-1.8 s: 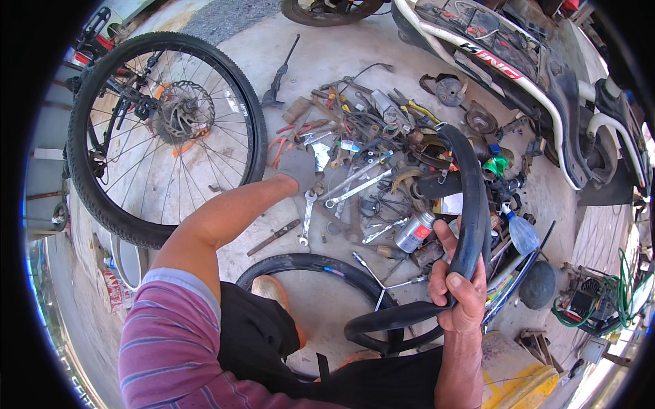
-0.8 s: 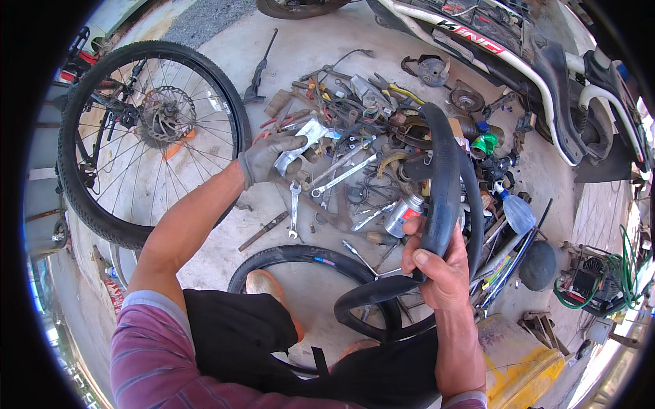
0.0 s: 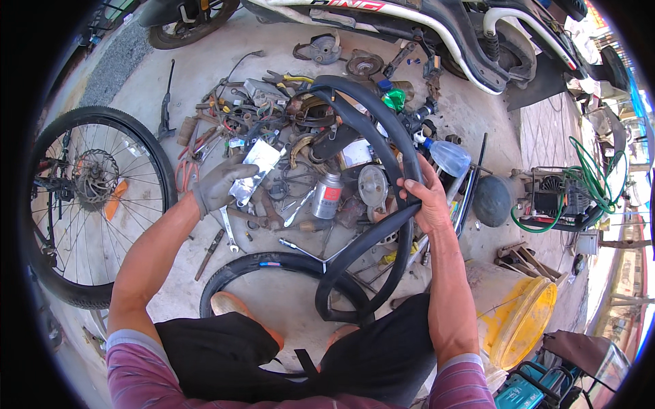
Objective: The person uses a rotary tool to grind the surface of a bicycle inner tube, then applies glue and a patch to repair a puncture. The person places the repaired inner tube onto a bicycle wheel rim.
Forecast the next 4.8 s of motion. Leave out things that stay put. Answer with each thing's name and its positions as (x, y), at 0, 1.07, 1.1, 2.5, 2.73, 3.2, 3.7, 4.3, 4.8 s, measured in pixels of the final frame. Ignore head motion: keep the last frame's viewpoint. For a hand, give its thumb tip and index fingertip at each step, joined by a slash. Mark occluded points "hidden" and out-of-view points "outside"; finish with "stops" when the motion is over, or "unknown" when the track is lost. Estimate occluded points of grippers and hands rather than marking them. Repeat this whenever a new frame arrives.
black rubber inner tube: (407, 184) (393, 178) stops
foil sheet of tire patches: (255, 171) (310, 229) (306, 228) (320, 215) (302, 218) (287, 226) (292, 250) (308, 246) (305, 246)
left hand: (255, 167)/(263, 154) (310, 221)/(314, 215) (308, 218)/(312, 214) (315, 224)/(331, 184) (302, 202)/(318, 184) (293, 205)/(291, 200) (307, 238)/(297, 230) (305, 235)/(300, 221) (317, 238)/(309, 218)
right hand: (405, 183)/(414, 156) (334, 217)/(334, 218) (335, 215)/(335, 217) (330, 211)/(335, 201) (332, 209)/(335, 206) (334, 222)/(332, 201) (315, 221)/(318, 227) (326, 203)/(323, 215) (324, 203)/(322, 215)

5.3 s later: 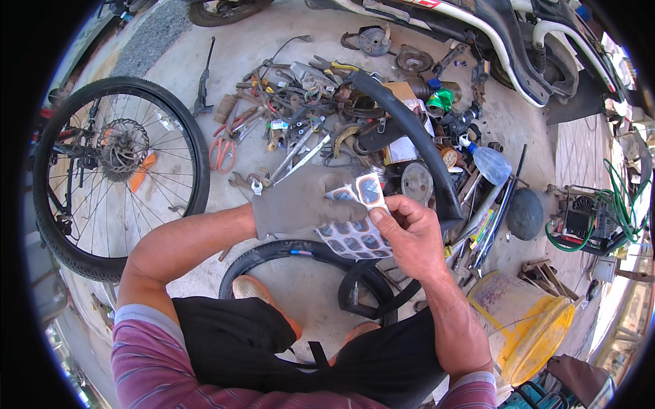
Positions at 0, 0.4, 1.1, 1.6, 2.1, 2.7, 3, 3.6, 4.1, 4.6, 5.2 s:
foil sheet of tire patches: (357, 220) (344, 251) (350, 242) (366, 234) (353, 208) (283, 69) stops
knobby black bicycle tire: (121, 179) (121, 179) (121, 179) (121, 179) (121, 179) (121, 179) (121, 179) (129, 174) (136, 163) (148, 260) (220, 316)
spoked bicycle wheel rim: (123, 160) (123, 160) (123, 160) (123, 160) (123, 160) (123, 160) (123, 160) (127, 160) (132, 156) (133, 258) (208, 335)
single small tire patch: (369, 190) (343, 179) (311, 165) (312, 177) (300, 185) (280, 196) hidden hidden hidden hidden hidden
left hand: (361, 216)/(361, 196) (354, 234)/(353, 214) (315, 158)/(317, 158) (310, 183)/(316, 169) (321, 208)/(323, 190) (271, 112)/(259, 97) (268, 179)/(270, 162) (64, 225)/(73, 245) (56, 162)/(62, 164) unknown
right hand: (373, 213)/(370, 213) (362, 235)/(362, 233) (374, 220)/(369, 221) (380, 210)/(377, 214) (376, 195)/(372, 186) (347, 240)/(345, 222) (305, 274)/(305, 261) outside outside unknown

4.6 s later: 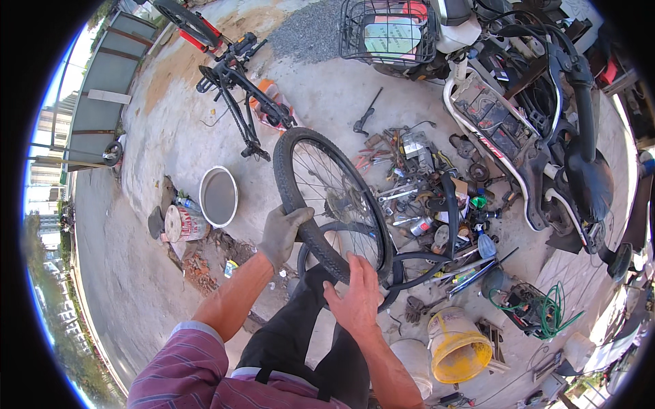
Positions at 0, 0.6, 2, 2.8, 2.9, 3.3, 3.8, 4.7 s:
knobby black bicycle tire: (333, 207) (329, 243) (380, 255) (367, 260) (366, 260) (376, 226) (333, 16) (353, 52)
spoked bicycle wheel rim: (341, 207) (322, 248) (276, 253) (265, 247) stops
left hand: (311, 210)/(309, 209) (310, 252)/(313, 255) (225, 254)/(244, 258) (235, 240)/(245, 250) (232, 242)/(243, 251) (232, 238)/(242, 248) (234, 241)/(243, 249) (240, 245)/(244, 251)
right hand: (335, 283)/(352, 261) (338, 285)/(345, 272) (395, 269)/(402, 265) (368, 271)/(370, 268) (362, 268)/(365, 265) (333, 217)/(343, 214) (311, 35)/(328, 33) (401, 281)/(401, 279)

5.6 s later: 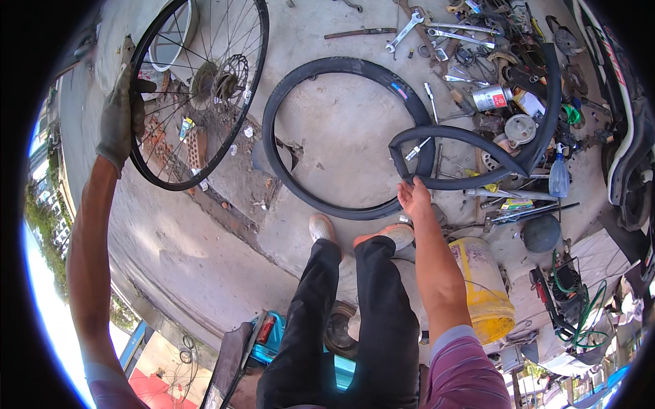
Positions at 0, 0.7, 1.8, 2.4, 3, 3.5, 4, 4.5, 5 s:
spoked bicycle wheel rim: (205, 86) (204, 92) (191, 84) (173, 82) (143, 65) (144, 42) (149, 68) (228, 60) (269, 45)
black tire with blue-red label: (349, 138) (349, 138) (305, 166) (282, 146) (251, 30) (318, 6) outside outside outside
left hand: (127, 72)/(149, 86) (128, 79)/(148, 93) (127, 68)/(144, 86) (136, 63)/(152, 81) (139, 40)/(149, 55) (136, 28)/(146, 40) (132, 66)/(144, 72) (279, 93)/(265, 95) (336, 89)/(330, 83)
right hand: (417, 177)/(409, 181) (438, 186)/(437, 188) (405, 192)/(393, 205) (299, 209)/(304, 203) unknown

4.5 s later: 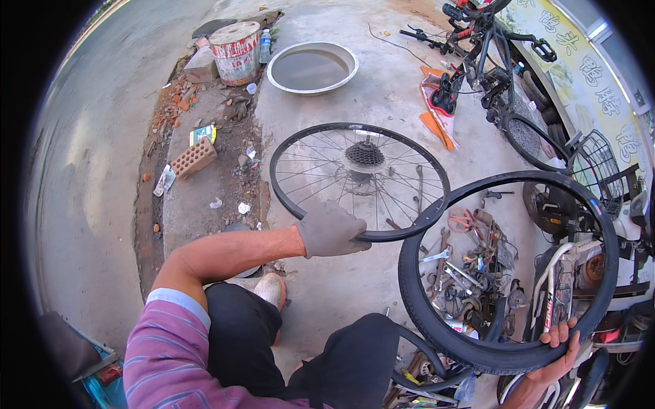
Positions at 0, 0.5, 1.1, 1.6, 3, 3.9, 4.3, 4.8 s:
spoked bicycle wheel rim: (360, 178) (366, 189) (362, 191) (367, 188) (374, 189) stops
black tire with blue-red label: (509, 272) (525, 276) (367, 220) (367, 201) (367, 192) stops
left hand: (365, 245)/(349, 232) (377, 267)/(374, 259) (273, 187)/(273, 184) (283, 184)/(294, 187) (311, 192)/(322, 201) (305, 179)/(317, 190) (305, 186)/(315, 195) (304, 175)/(314, 189)
right hand: (577, 333)/(574, 320) (610, 366)/(603, 373) (455, 270)/(450, 265) (434, 235)/(438, 236) (423, 257)/(420, 259) (436, 237)/(431, 245) (421, 251)/(429, 256) (423, 250)/(431, 257)

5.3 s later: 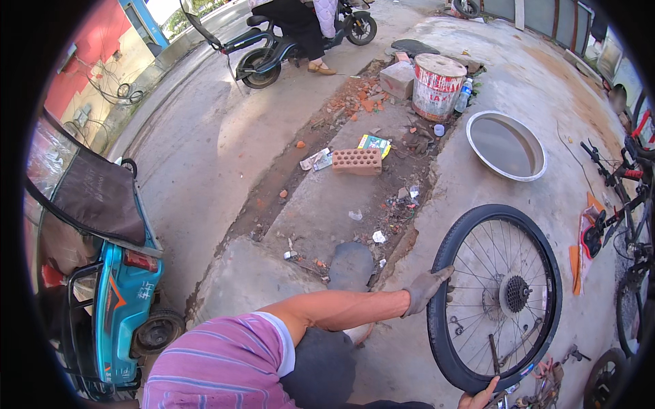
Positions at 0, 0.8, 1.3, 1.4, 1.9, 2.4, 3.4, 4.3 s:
spoked bicycle wheel rim: (506, 297) (504, 298) (504, 300) (504, 300) (502, 299) (502, 298) (508, 298) (532, 294)
black tire with blue-red label: (495, 301) (488, 299) (487, 299) (487, 299) (487, 300) (486, 299) (491, 301) (516, 291)
left hand: (453, 264)/(453, 276) (450, 256)/(445, 265) (451, 243)/(447, 256) (450, 239)/(446, 254) (449, 234)/(447, 247) (443, 232)/(442, 237) (432, 253)/(435, 261) (434, 254)/(435, 269)
right hand: (501, 376)/(496, 376) (496, 379)/(492, 378) (501, 372)/(493, 373) (499, 374)/(493, 373) (516, 367)/(506, 370) (513, 369)/(505, 370) (485, 379)/(481, 378) (453, 403)/(452, 392)

